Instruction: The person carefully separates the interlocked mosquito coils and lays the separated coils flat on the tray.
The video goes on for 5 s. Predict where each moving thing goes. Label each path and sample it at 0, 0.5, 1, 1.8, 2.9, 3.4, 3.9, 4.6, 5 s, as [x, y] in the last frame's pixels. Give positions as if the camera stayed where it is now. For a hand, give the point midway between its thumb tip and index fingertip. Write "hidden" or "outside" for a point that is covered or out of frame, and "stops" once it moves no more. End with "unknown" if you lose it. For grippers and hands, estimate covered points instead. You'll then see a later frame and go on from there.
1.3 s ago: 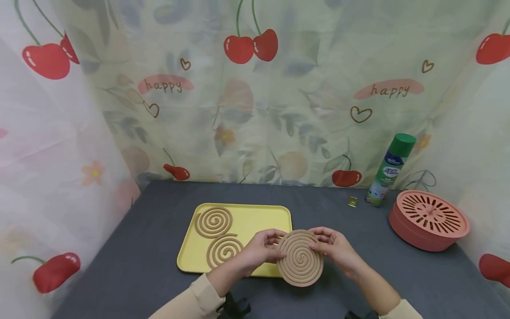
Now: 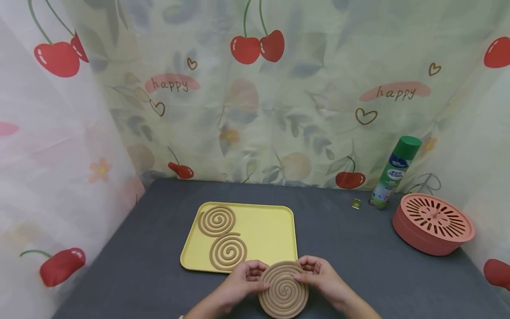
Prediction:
brown spiral mosquito coil: [283, 290] [281, 292] [280, 293] [275, 299] [274, 300] [274, 303] [271, 300] stops
brown spiral mosquito coil: [283, 290] [281, 292] [280, 293] [275, 300] [275, 303] [275, 306] stops
left hand: [271, 274] [270, 276] [276, 270] [283, 280] [279, 280] [276, 282] stops
right hand: [293, 267] [290, 270] [287, 271] [286, 276] [293, 279] [293, 283] stops

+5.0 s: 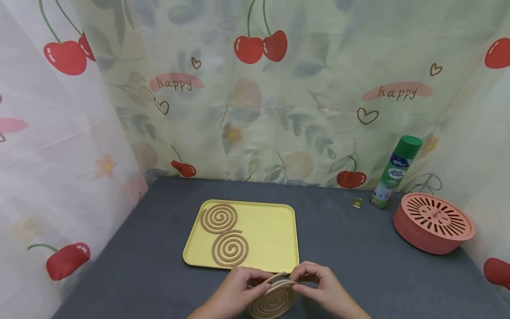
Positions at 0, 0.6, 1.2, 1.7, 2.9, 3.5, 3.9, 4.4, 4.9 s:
right hand: [291, 278] [290, 279] [288, 279] [287, 280] [288, 285] [290, 287] stops

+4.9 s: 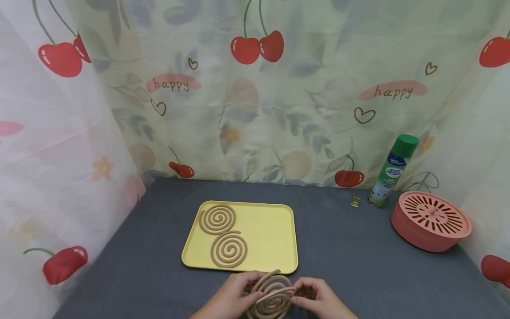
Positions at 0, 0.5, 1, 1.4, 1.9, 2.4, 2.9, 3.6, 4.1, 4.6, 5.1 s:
brown spiral mosquito coil: [271, 294] [272, 295] [271, 294] [269, 286] [269, 263] [265, 232] [258, 219] stops
brown spiral mosquito coil: [273, 303] [277, 305] [279, 303] [281, 300] [279, 299] [281, 297] stops
left hand: [271, 280] [271, 280] [269, 279] [266, 268] [262, 245] [255, 217] [249, 206] [249, 211] [247, 209] [246, 208] [246, 205]

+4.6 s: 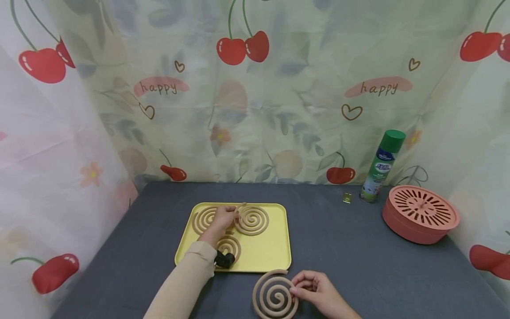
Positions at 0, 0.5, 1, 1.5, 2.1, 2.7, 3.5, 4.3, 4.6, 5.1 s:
brown spiral mosquito coil: [275, 296] [275, 296] [276, 295] [275, 296] [274, 296] [270, 264] [270, 249] [266, 251] stops
left hand: [239, 208] [238, 206] [239, 206] [236, 208] [235, 205] [234, 202] [227, 201] [227, 201] [227, 201] [231, 203]

